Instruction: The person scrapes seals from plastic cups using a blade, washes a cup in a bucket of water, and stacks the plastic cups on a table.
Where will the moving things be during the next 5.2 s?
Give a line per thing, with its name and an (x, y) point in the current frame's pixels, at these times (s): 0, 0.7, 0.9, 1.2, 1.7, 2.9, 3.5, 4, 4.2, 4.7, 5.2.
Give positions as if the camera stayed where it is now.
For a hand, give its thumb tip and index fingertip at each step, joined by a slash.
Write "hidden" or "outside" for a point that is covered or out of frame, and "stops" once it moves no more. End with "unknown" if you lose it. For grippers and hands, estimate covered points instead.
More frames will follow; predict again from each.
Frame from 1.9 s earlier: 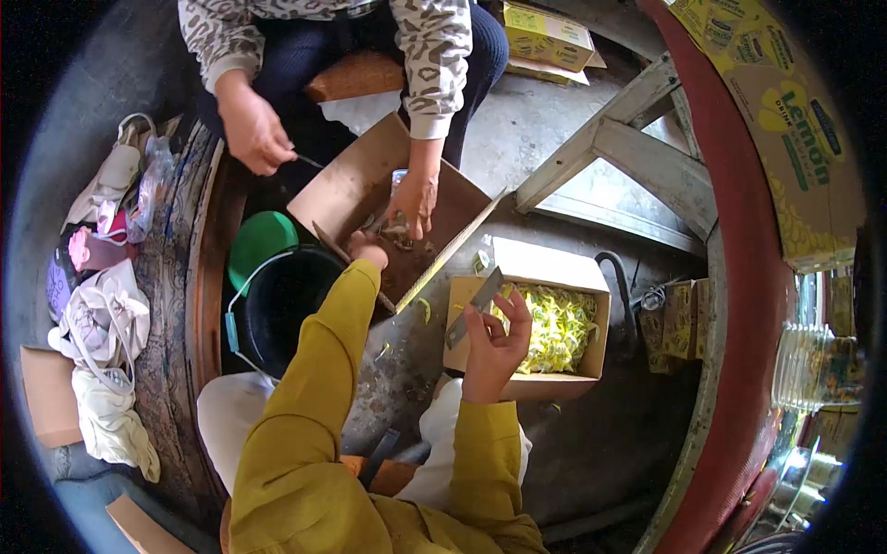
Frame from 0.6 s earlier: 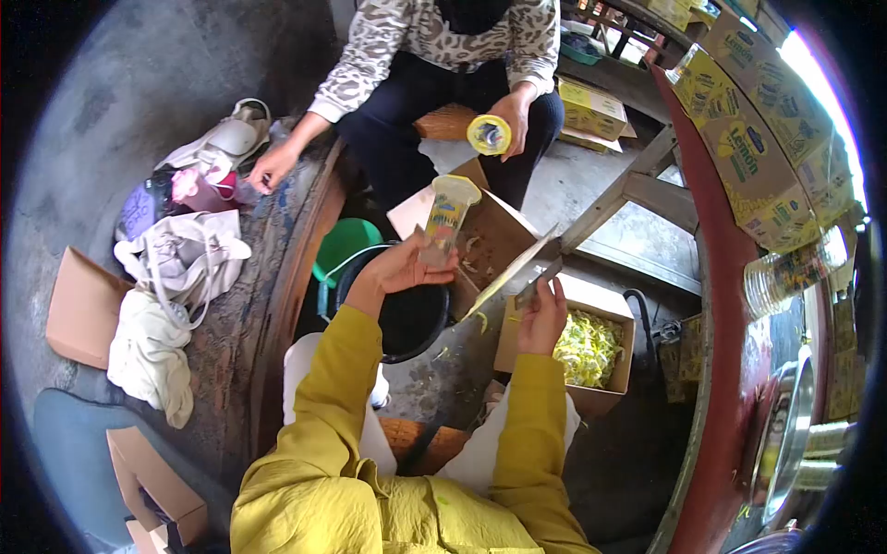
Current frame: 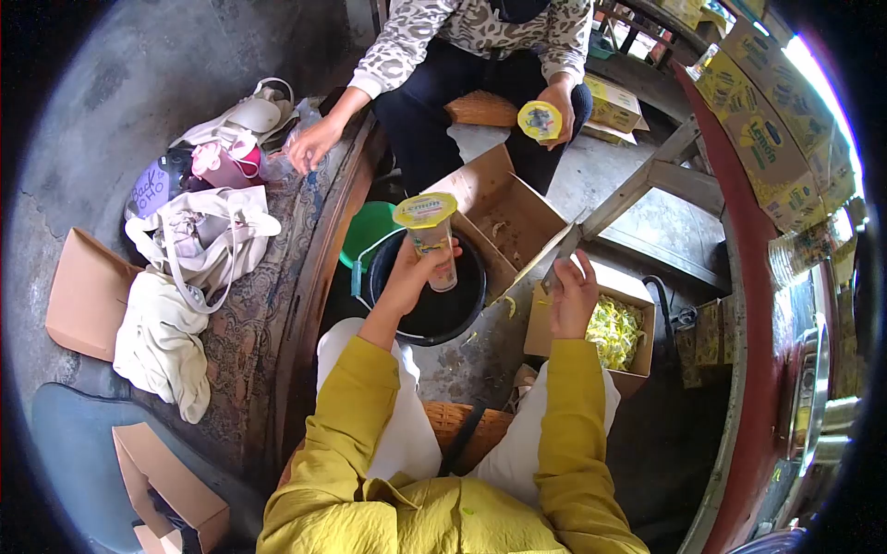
clear plastic cup with yellow lemon seal: (432, 238) (444, 243) (446, 245) (446, 247) (448, 249) (413, 244) (427, 262) stops
flat metal blade: (561, 259) (474, 240) (473, 245) (467, 251) (463, 252) (443, 253) (438, 261) (438, 260) (436, 259) (436, 264) (435, 267)
left hand: (445, 249)/(440, 226) (464, 261)/(449, 221) (466, 263)/(451, 223) (465, 265)/(452, 225) (468, 267)/(453, 226) (421, 269)/(421, 226) (428, 288)/(442, 247) stops
right hand: (559, 265)/(576, 251) (484, 253)/(480, 232) (479, 255)/(473, 239) (469, 257)/(463, 242) (468, 261)/(460, 245) (468, 265)/(456, 249) (451, 271)/(439, 262) stops

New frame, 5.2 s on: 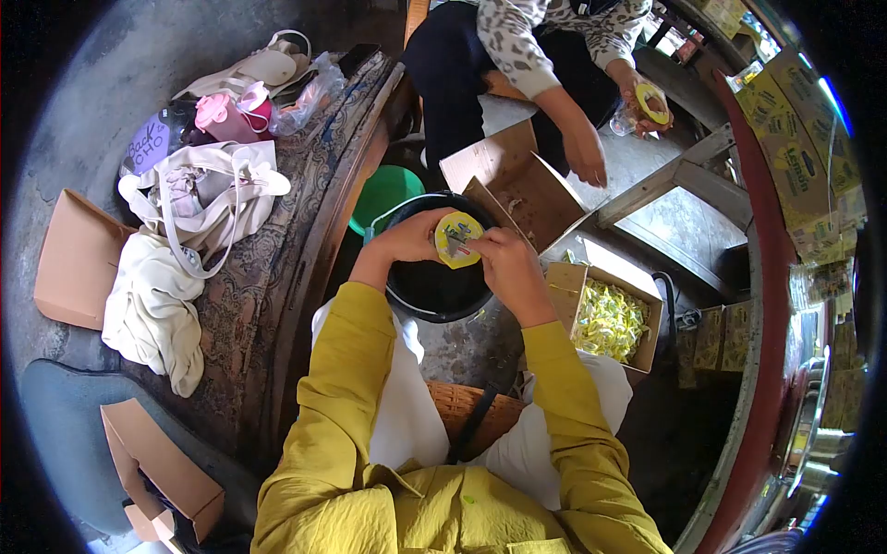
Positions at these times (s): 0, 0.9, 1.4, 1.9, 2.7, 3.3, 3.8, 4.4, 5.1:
clear plastic cup with yellow lemon seal: (456, 240) (429, 230) (431, 268) (429, 265) (427, 289) (439, 273) (434, 295) (450, 259) (453, 246)
flat metal blade: (466, 244) (489, 249) (560, 289) (556, 306) (555, 311) (558, 300) (559, 295) (514, 337) (485, 318)
left hand: (452, 265)/(471, 226) (429, 248)/(434, 218) (431, 252)/(429, 253) (428, 260)/(422, 253) (427, 281)/(425, 272) (434, 266)/(433, 263) (430, 296)/(426, 283) (446, 283)/(439, 253) (446, 266)/(450, 230)
right hand: (485, 253)/(472, 245) (508, 262)/(496, 250) (570, 309)/(568, 290) (563, 316)/(562, 298) (561, 323)/(561, 303) (567, 319)/(568, 300) (565, 312)/(571, 292) (518, 338)/(523, 330) (478, 322)/(485, 316)

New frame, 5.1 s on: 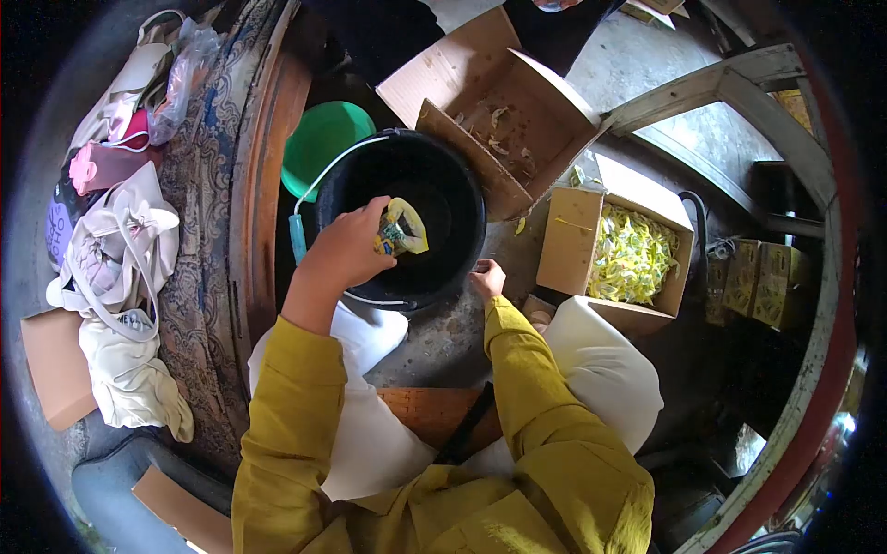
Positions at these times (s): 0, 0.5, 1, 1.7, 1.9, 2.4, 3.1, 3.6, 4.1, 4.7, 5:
clear plastic cup with yellow lemon seal: (396, 230) (418, 229) (417, 229) (417, 229) (417, 229) (421, 230) (426, 231) (424, 230) (423, 227) (404, 236) (394, 235)
small yellow seal scrap: hidden hidden hidden hidden hidden (485, 260) (495, 257) (522, 225) (548, 231) hidden hidden
curved yellow seal strip: (521, 224) (521, 224) (521, 224) (521, 224) (521, 224) (521, 224) (521, 224) (522, 216) (558, 224) hidden hidden
left hand: (391, 263)/(389, 205) (407, 261)/(410, 201) (407, 262)/(410, 203) unknown
right hand: (469, 273)/(478, 263) (469, 261)/(477, 258) (467, 262)/(473, 261) (468, 264)/(468, 263) (484, 256)/(482, 252) (489, 274)/(488, 269) (499, 265)/(499, 260) (522, 227)/(529, 216) (549, 239)/(553, 234) (581, 262)/(588, 265) (610, 267)/(609, 275)

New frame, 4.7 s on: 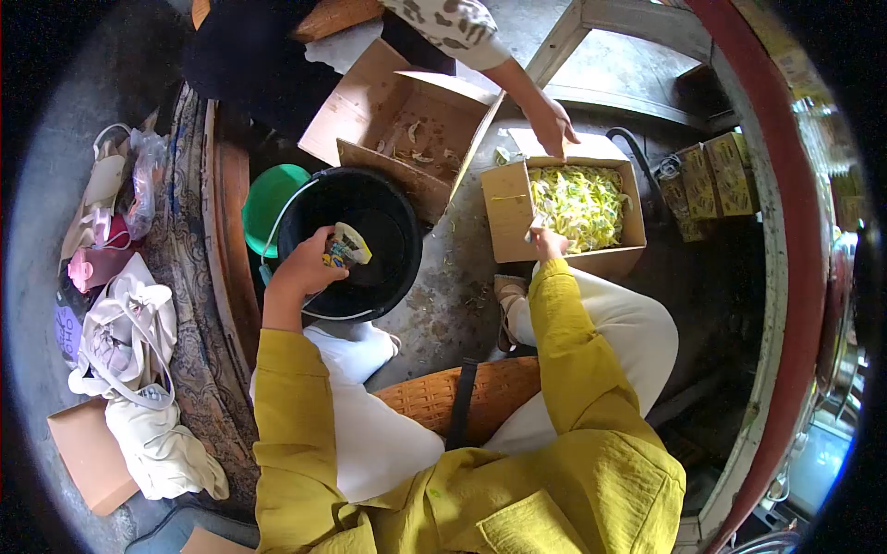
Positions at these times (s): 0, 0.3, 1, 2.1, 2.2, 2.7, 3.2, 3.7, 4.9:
clear plastic cup with yellow lemon seal: (344, 248) (336, 249) (340, 255) (345, 266) (345, 259) (321, 251) (326, 239) (336, 256) outside
flat metal blade: hidden hidden hidden hidden hidden hidden (328, 243) (358, 253) hidden
left hand: (344, 275)/(333, 227) (337, 278)/(326, 233) (359, 262)/(340, 223) (363, 273)/(331, 235) (363, 265)/(329, 230) (331, 256)/(308, 215) (355, 271)/(312, 214) (349, 290)/(318, 232) outside
right hand: (530, 229)/(539, 230) (553, 221)/(556, 228) unknown

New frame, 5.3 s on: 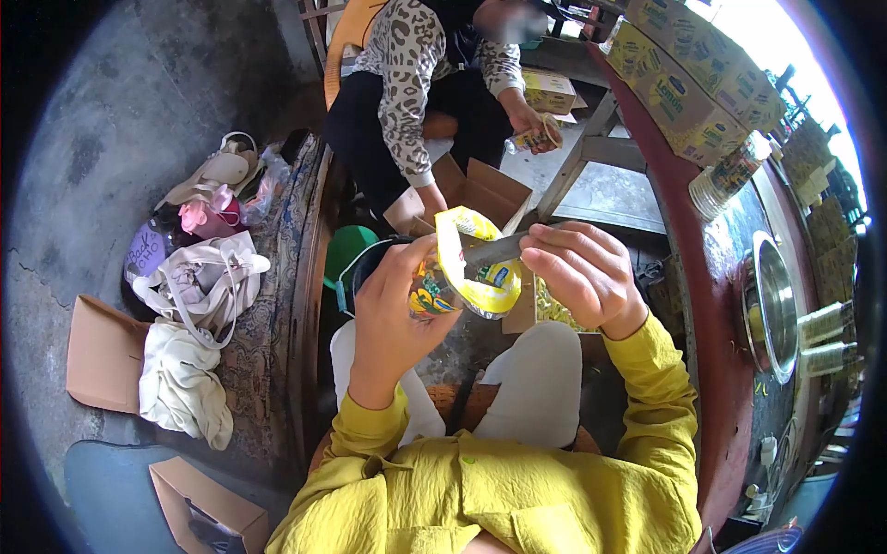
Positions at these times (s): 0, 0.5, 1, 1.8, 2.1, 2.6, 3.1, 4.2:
clear plastic cup with yellow lemon seal: (463, 270) (465, 261) (467, 265) (472, 272) (479, 281) (482, 284) (465, 272) (483, 298)
left hand: (460, 294)/(437, 240) (460, 292)/(443, 235) (470, 301)/(447, 244) (480, 315)/(465, 261) (488, 332)/(485, 278) (490, 329)/(482, 267) (481, 299)/(451, 253) (490, 352)/(485, 282)
right hand: (532, 268)/(526, 244) (528, 258)/(524, 227) (531, 258)/(528, 224) (529, 248)/(523, 222) (527, 252)/(524, 225) (521, 244)/(524, 220) (533, 246)/(524, 213) (531, 265)/(520, 231)

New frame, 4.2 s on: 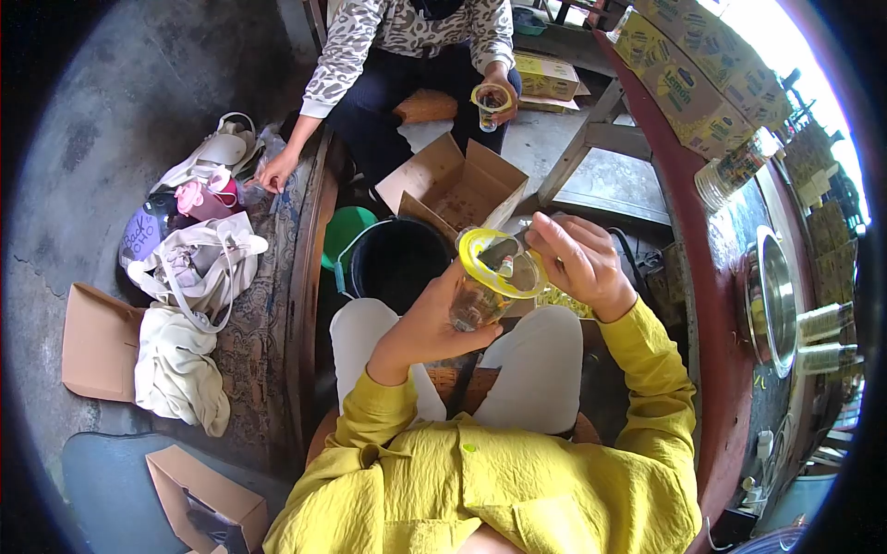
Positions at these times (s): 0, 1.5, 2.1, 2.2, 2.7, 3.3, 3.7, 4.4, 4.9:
clear plastic cup with yellow lemon seal: (492, 278) (481, 267) (493, 273) (492, 269) (497, 270) (506, 284) (508, 304) (493, 255) (492, 259)
flat metal blade: (518, 242) (540, 240) (528, 256) (529, 251) (526, 253) (527, 253) (534, 253) (529, 231) (524, 230)
left hand: (498, 334)/(494, 262) (473, 310)/(457, 243) (487, 317)/(471, 251) (488, 315)/(473, 248) (489, 316)/(480, 243) (502, 340)/(502, 272) (493, 382)/(524, 344) (503, 301)/(483, 242) (487, 308)/(475, 242)
right hand: (542, 245)/(535, 209) (572, 253)/(563, 240) (568, 258)/(562, 243) (568, 249)/(565, 229) (560, 254)/(561, 222) (551, 255)/(552, 217) (549, 267)/(550, 228) (548, 235)/(543, 193) (554, 236)/(543, 197)

